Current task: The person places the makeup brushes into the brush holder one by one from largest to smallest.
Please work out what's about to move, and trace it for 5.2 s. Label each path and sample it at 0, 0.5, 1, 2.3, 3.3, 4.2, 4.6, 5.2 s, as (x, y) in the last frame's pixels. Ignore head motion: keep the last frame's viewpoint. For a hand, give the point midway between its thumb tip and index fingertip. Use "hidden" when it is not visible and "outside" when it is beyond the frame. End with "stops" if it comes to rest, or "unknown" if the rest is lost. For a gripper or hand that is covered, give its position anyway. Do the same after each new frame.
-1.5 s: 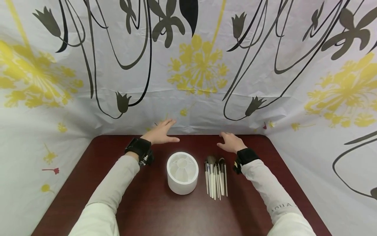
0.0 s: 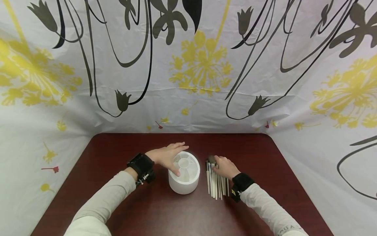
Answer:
large fluffy powder brush: (213, 172) (213, 172) (213, 170) (215, 171) (217, 168) (211, 155) (209, 153) (205, 154)
right hand: (216, 165) (213, 171) (213, 171) (212, 169) (217, 168) (215, 157) (211, 156) (205, 159)

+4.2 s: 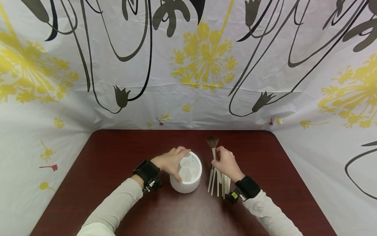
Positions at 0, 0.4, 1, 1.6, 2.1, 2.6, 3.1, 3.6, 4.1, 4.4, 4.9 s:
large fluffy powder brush: (214, 154) (212, 153) (208, 154) (206, 155) (207, 155) (206, 158) (203, 161) (201, 162) (199, 162) (200, 162) (197, 150)
right hand: (217, 157) (214, 156) (207, 159) (204, 161) (206, 162) (205, 165) (204, 167) (203, 168) (202, 169) (202, 168) (209, 169)

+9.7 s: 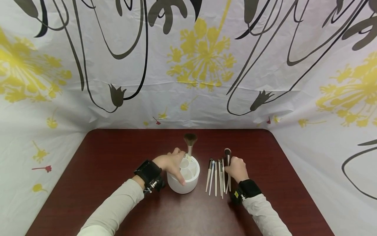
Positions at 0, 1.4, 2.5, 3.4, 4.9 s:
medium brush with round tan head: (228, 163) (216, 154) (208, 154) (203, 155) (198, 164)
right hand: (231, 168) (219, 157) (208, 153) (203, 157) (200, 166)

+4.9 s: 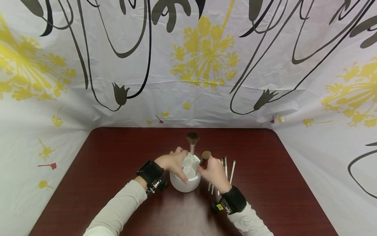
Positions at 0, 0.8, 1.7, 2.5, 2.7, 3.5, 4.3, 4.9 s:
medium brush with round tan head: (202, 163) (199, 155) stops
slim brush with dark flat tip: (210, 186) (210, 186) (210, 186) (210, 186) (210, 186) (210, 173) (214, 172) (214, 170)
left hand: (191, 167) (191, 168) (191, 165) (184, 167) (183, 167) (180, 161) (184, 163) (184, 167)
right hand: (203, 165) (210, 169) (231, 169) (218, 172) stops

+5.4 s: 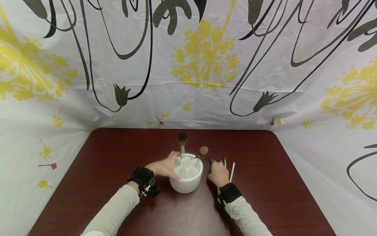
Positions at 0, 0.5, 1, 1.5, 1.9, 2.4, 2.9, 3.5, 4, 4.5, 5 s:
slim brush with dark flat tip: (213, 168) (214, 168) (216, 164) (218, 162) (222, 159) (223, 156) (221, 154) (214, 153) (212, 154) (209, 156) (205, 159)
right hand: (215, 172) (218, 171) (220, 168) (222, 164) (225, 160) (226, 158) (223, 156) (216, 153) (213, 154) (210, 157) (207, 159)

